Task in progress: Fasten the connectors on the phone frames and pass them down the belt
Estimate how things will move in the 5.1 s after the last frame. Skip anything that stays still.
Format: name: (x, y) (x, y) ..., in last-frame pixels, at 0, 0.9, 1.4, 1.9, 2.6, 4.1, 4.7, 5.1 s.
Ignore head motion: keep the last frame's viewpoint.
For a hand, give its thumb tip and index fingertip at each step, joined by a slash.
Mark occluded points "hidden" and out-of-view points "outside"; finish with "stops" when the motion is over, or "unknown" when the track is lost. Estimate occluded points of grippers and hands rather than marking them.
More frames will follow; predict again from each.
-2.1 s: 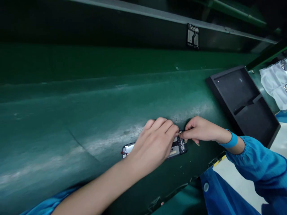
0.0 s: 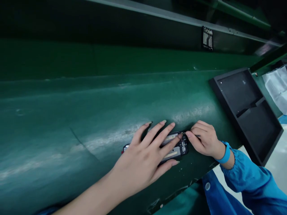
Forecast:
open black phone frame with flex cable: (156, 148) (155, 147) (155, 142) (158, 145) (161, 151) (162, 152) stops
thin metal pick tool: (194, 135) (185, 132) hidden hidden (188, 127) stops
left hand: (177, 159)/(181, 137) (174, 157)/(177, 141) (181, 158)/(182, 142) (154, 151)/(152, 133) (143, 140)/(148, 141) (151, 140)/(153, 143) (156, 140)/(157, 143) (152, 145)/(156, 143)
right hand: (187, 134)/(191, 142) (182, 136)/(188, 144) (196, 127)/(193, 136) (186, 140)/(190, 156) (186, 138)/(190, 149) stops

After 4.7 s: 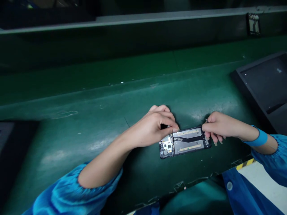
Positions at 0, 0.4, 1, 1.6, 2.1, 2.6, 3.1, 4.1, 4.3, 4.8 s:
left hand: (179, 130)/(179, 133) (176, 133)/(179, 133) (174, 134)/(180, 133) (177, 130)/(181, 133) (180, 130)/(183, 132) (181, 130)/(183, 133) (184, 130)/(185, 134) (188, 130)/(189, 133) (188, 129)/(189, 133) (190, 128)/(192, 133)

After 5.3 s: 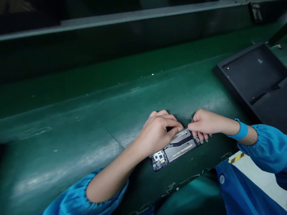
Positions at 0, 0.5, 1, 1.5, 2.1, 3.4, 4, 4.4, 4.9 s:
open black phone frame with flex cable: (175, 148) (176, 147) (176, 147) (176, 147) (176, 147) (173, 146) (175, 145) (170, 150) (167, 141)
left hand: (180, 127)/(183, 131) (180, 128)/(184, 131) (180, 128)/(184, 132) (181, 127)/(185, 131) (182, 125)/(187, 131) (184, 128)/(187, 131) (177, 136)/(172, 130) (166, 158)/(156, 151) (164, 146)/(168, 138)
right hand: (192, 129)/(196, 139) (191, 130)/(197, 139) (191, 129)/(196, 138) (191, 130)/(197, 139) (191, 129)/(196, 139) (192, 129)/(197, 138) (195, 117)/(190, 120) (191, 136)/(188, 128) (189, 134)/(188, 133)

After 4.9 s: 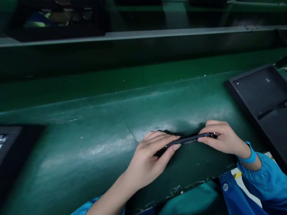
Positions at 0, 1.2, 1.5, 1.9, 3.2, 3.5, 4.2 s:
open black phone frame with flex cable: (185, 141) (180, 144) (178, 139) (175, 71) (181, 60) stops
left hand: (177, 146)/(181, 139) (163, 131)/(170, 127) (154, 126)/(163, 117) (151, 118)/(151, 110) (178, 104)/(174, 102) (175, 102)/(170, 101) (173, 100)/(174, 97)
right hand: (199, 138)/(198, 138) (199, 129)/(203, 139) (200, 124)/(208, 135) (182, 81)/(183, 83) (169, 94)/(165, 90) (163, 92)/(158, 89) (156, 94)/(150, 95)

